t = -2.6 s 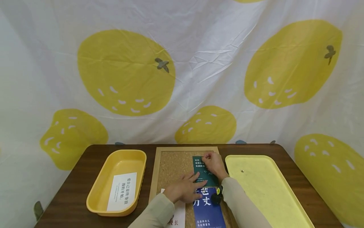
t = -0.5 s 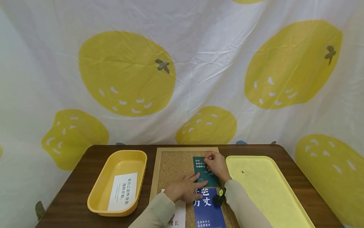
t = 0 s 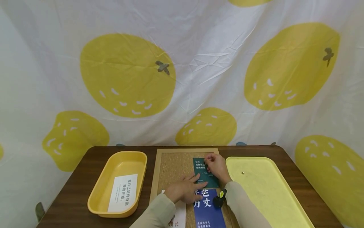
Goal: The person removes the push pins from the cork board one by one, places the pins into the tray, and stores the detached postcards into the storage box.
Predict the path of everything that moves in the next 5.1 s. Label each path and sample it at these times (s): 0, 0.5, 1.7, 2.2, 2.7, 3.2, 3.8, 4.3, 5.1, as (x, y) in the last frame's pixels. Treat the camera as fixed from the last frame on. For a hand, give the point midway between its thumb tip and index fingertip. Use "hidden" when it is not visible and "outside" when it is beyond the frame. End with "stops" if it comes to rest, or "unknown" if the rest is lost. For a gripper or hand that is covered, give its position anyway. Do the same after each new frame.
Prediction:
small metal push pin: (205, 159) (204, 159) (216, 158) (228, 159) (242, 162) (248, 165) stops
right hand: (206, 157) (206, 158) (215, 156) (229, 157) (240, 159) (247, 163) stops

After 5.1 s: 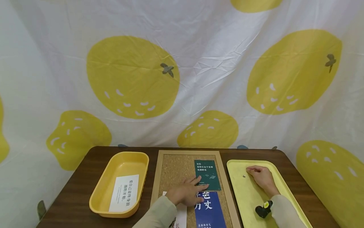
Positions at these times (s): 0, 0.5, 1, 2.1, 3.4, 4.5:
right hand: (246, 166) (246, 166) (247, 164) (220, 161) (211, 160) (212, 161)

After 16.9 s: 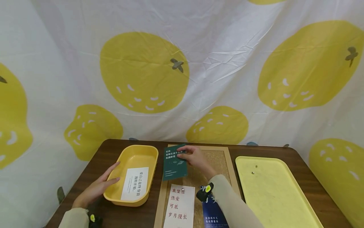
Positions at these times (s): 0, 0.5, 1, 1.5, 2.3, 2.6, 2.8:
dark green postcard: hidden (165, 164) (156, 167) (151, 168) (144, 169) (141, 169) (141, 169)

